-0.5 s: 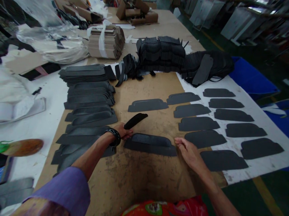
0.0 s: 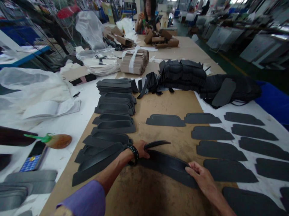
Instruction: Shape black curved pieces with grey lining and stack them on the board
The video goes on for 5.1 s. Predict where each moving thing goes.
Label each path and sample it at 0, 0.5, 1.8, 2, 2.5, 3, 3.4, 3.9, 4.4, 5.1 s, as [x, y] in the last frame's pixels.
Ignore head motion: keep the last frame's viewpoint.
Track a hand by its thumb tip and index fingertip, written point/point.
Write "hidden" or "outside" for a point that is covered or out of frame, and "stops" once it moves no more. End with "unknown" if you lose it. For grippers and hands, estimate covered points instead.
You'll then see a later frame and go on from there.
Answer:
black curved piece with lining attached: [166, 166] [121, 151] [113, 139] stops
bunch of grey lining strips: [154, 145] [96, 134] [146, 195] [155, 206] [122, 160] [153, 197] [152, 183] [151, 181] [153, 175] [153, 175]
black curved notched piece: [165, 121] [165, 121] [165, 121] [165, 121] [165, 121] [165, 121] [165, 163] stops
single dark glossy lining strip: hidden hidden [174, 167] [173, 160] [174, 159] [170, 155] [166, 155] stops
left hand: [151, 152]/[148, 152] [97, 140]/[94, 142] unknown
right hand: [187, 167]/[191, 172] [163, 131]/[161, 126] [189, 161]/[190, 161] [189, 157]/[190, 157] [189, 156]/[190, 156] [185, 157]/[188, 158] [181, 157]/[184, 158] [181, 156]/[183, 158] [183, 154]/[183, 156] [185, 156]/[185, 156]

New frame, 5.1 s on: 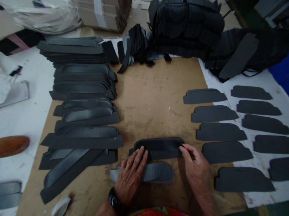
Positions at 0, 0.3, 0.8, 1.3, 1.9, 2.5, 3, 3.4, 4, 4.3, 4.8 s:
left hand: [134, 169]/[147, 154] [134, 168]/[147, 153] [134, 169]/[147, 153] [134, 169]/[147, 153] [135, 168]/[147, 152] [135, 167]/[147, 152] [135, 167]/[147, 152] [134, 168]/[147, 152] [136, 167]/[147, 153] [134, 170]/[147, 153] [136, 163]/[147, 147]
right hand: [182, 148]/[182, 146] [183, 151]/[183, 151] [182, 147]/[182, 148] [182, 148]/[182, 149] [179, 143]/[180, 146] [179, 141]/[180, 145] [179, 140]/[180, 144] [179, 139]/[181, 141] [169, 161]/[159, 151] [167, 161]/[158, 149] [166, 156]/[157, 145]

